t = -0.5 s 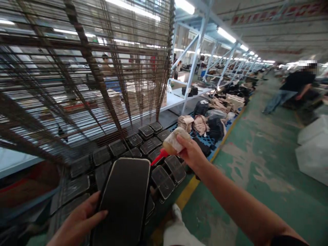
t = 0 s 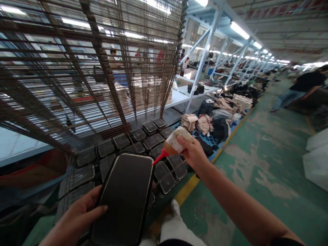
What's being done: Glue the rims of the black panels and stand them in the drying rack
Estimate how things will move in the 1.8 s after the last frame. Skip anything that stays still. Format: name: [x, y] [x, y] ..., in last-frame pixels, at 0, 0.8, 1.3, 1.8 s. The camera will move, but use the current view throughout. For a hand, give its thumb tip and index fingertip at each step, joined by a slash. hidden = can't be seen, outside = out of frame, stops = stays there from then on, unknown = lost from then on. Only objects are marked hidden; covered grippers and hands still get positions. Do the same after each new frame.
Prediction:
glue bottle with red nozzle: [175, 142] [174, 156] [170, 173] [167, 181]
black panel with pale rim: [125, 198] [123, 204] [122, 208] [117, 202]
right hand: [179, 137]/[179, 134] [177, 151]/[177, 147] [173, 169]/[175, 161] [170, 179]/[171, 165]

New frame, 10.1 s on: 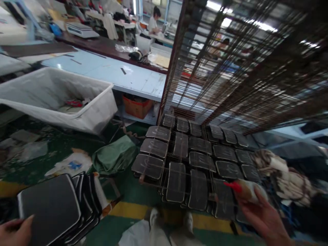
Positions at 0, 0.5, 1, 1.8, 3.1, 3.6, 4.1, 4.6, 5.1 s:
glue bottle with red nozzle: [248, 191] outside hidden outside outside outside outside outside outside
black panel with pale rim: [110, 200] [185, 188] outside outside outside outside outside outside [246, 223]
right hand: [253, 188]/[253, 184] outside unknown

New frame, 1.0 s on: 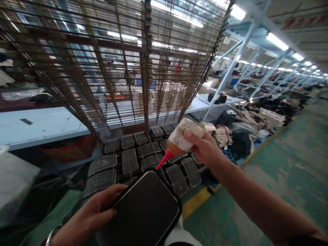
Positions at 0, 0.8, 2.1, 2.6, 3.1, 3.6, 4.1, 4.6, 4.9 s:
glue bottle with red nozzle: [182, 137] [177, 144] [190, 155] [185, 154] [175, 166] [166, 185] [164, 192] [175, 170] [172, 176]
black panel with pale rim: [141, 213] [143, 222] [126, 213] [125, 215] [119, 221] [110, 221] [104, 212] [112, 201] [114, 200]
left hand: [120, 210]/[130, 190] [121, 216]/[134, 194] [110, 208]/[112, 190] [110, 212]/[112, 193] [108, 208]/[109, 190] [101, 209]/[99, 191] [83, 209]/[83, 193] [92, 219]/[81, 218] [93, 219]/[84, 218]
right hand: [185, 132]/[184, 129] [180, 140]/[179, 136] [194, 148]/[192, 146] [189, 148]/[188, 147] [179, 161]/[179, 158] [170, 182]/[172, 167] [168, 190]/[168, 172] [179, 168]/[180, 160] [177, 174]/[178, 165]

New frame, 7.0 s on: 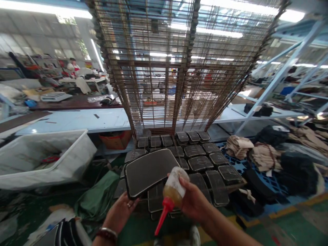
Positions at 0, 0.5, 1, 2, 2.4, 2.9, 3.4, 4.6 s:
glue bottle with red nozzle: [174, 189] [179, 185] [208, 151] [202, 157] [195, 165] [189, 178] [188, 187] [180, 162]
black panel with pale rim: [151, 172] [149, 184] [151, 192] [149, 187] [148, 189] [143, 190] [140, 185] [158, 184]
left hand: [134, 193]/[134, 187] [143, 181]/[149, 168] [141, 193]/[149, 178] [142, 185]/[148, 173] [142, 184]/[148, 173] [140, 184]/[143, 175] [136, 181]/[137, 173] [153, 182]/[154, 172]
right hand: [179, 178]/[172, 178] [181, 176]/[172, 172] [215, 147]/[212, 144] [207, 153]/[206, 153] [199, 162]/[199, 160] [193, 176]/[195, 166] [191, 187]/[192, 174] [182, 161]/[186, 156]

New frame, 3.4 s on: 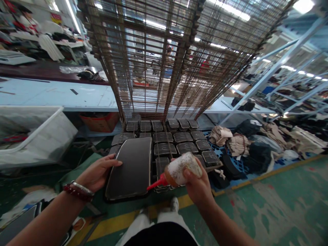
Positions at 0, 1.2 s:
glue bottle with red nozzle: [181, 170] [174, 147]
black panel with pale rim: [130, 168] [149, 167]
left hand: [126, 165]/[126, 156] [144, 165]/[145, 156]
right hand: [184, 170]/[186, 158] [176, 146]/[180, 141]

